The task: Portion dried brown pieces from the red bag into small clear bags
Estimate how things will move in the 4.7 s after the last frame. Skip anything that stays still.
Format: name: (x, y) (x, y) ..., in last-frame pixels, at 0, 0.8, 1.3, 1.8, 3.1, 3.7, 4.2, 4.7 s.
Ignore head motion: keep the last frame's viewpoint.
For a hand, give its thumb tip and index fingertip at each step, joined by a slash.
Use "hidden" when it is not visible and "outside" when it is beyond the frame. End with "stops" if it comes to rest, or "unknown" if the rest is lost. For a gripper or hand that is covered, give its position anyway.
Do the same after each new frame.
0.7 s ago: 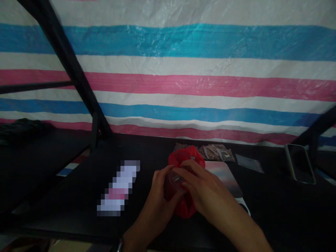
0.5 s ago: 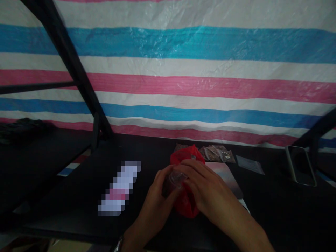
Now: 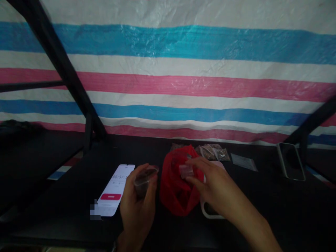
red plastic bag: (178, 181) (179, 191) (179, 201) (175, 193) (170, 200) (164, 199) (161, 196) (162, 196)
small clear zip bag: (145, 182) (153, 195) (137, 192) (157, 235) (133, 219) (127, 210) (125, 214) (124, 206)
small clear measuring cup: (186, 171) (180, 193) (166, 203) hidden hidden (173, 199) (171, 191) (165, 191)
left hand: (154, 177)/(149, 169) (164, 189)/(155, 183) (157, 187)/(140, 183) (159, 210)/(160, 220) (154, 203)/(139, 202) (147, 199)/(132, 200) (146, 201)/(131, 198) (143, 198)/(131, 196)
right hand: (188, 176)/(182, 167) (186, 199)/(176, 195) (169, 204)/(163, 203) (163, 196)/(159, 190) (170, 201)/(159, 193) (182, 201)/(171, 199) (175, 196)/(170, 188) (169, 196)/(164, 188)

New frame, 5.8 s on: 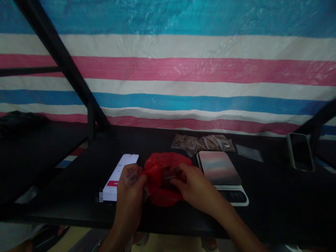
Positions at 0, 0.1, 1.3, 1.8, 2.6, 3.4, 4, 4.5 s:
red plastic bag: (166, 178) (168, 172) stops
small clear zip bag: (132, 178) (136, 175) (169, 174) (176, 176) (163, 176) (173, 177) (184, 167) (185, 165)
small clear measuring cup: (171, 175) (175, 172) (180, 165) (179, 168) (244, 155) (250, 166) stops
left hand: (150, 174)/(139, 170) (151, 168)/(137, 165) (168, 173)/(170, 160) (183, 173)/(174, 151) (173, 173)/(161, 155) (183, 174)/(177, 168) (187, 176)/(182, 160) (186, 173)/(186, 158)
right hand: (173, 180)/(169, 174) (177, 175)/(172, 168) (184, 169)/(174, 158) (193, 170)/(168, 161) (249, 160)/(241, 150) (230, 162)/(225, 159) (199, 163)/(195, 166) (201, 153)/(195, 156)

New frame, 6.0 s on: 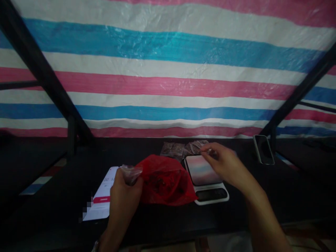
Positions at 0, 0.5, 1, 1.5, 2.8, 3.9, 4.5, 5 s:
red plastic bag: (164, 181) (160, 186) (156, 177) (153, 176) (154, 172) (157, 175) (161, 176) (151, 171)
small clear zip bag: (131, 174) (125, 178) (128, 179) (114, 178) (126, 176) (136, 180) (138, 180) (121, 176)
small clear measuring cup: (212, 153) (220, 156) hidden hidden hidden hidden hidden hidden
left hand: (142, 173)/(135, 172) (137, 176)/(129, 173) (140, 176)/(132, 174) (137, 176)/(126, 174) (141, 173)/(128, 171) (150, 180)/(135, 168) (154, 181)/(148, 174) (144, 174)/(132, 178)
right hand: (205, 154)/(202, 152) (217, 156)/(217, 152) (164, 180)/(157, 175) (163, 185)/(155, 178) (167, 183)/(156, 178) (175, 181)/(165, 173) (173, 178)/(159, 172) (169, 186)/(155, 184)

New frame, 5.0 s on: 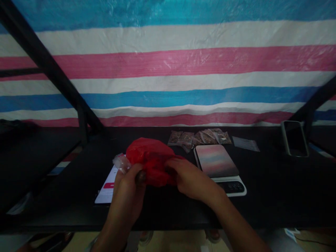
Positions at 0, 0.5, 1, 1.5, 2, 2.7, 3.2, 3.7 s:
red plastic bag: (154, 162) (159, 166) (146, 159) stops
small clear zip bag: (123, 165) (131, 165) (126, 169) (160, 173) (170, 179) (176, 174) (175, 174) (174, 172)
small clear measuring cup: hidden (169, 167) (178, 157) (169, 166) (172, 172) (180, 165) (179, 168) (180, 164)
left hand: (148, 164)/(136, 168) (152, 166)/(144, 159) (142, 159)/(131, 156) (163, 172)/(160, 157) (179, 173)/(179, 160) (187, 171)/(187, 158) (188, 171)/(179, 156) (185, 171)/(176, 156)
right hand: (176, 176)/(161, 174) (174, 171)/(166, 163) (178, 160)/(174, 154) (171, 172)/(159, 162) (185, 170)/(159, 167) (197, 169)/(167, 158) (189, 167)/(171, 159) (187, 163)/(175, 154)

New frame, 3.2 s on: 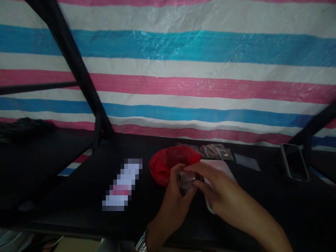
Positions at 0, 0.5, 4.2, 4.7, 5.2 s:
small clear zip bag: (183, 184) (181, 183) (217, 175) stops
small clear measuring cup: (188, 178) (188, 175) (247, 171) stops
right hand: (196, 179)/(180, 170) (194, 175)/(183, 166) (204, 168)/(189, 150) (208, 197)/(195, 166) (259, 156)/(240, 151)

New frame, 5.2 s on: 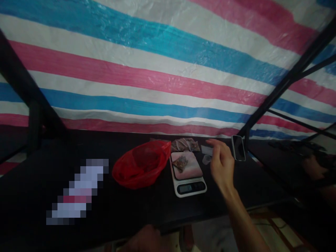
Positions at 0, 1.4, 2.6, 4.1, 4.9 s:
small clear zip bag: (181, 164) (188, 163) (185, 169) (184, 173) (179, 144)
right hand: (212, 147)/(201, 144) (193, 157)/(195, 151) (185, 160)/(189, 156) (179, 164)/(185, 157) (183, 140)/(184, 138)

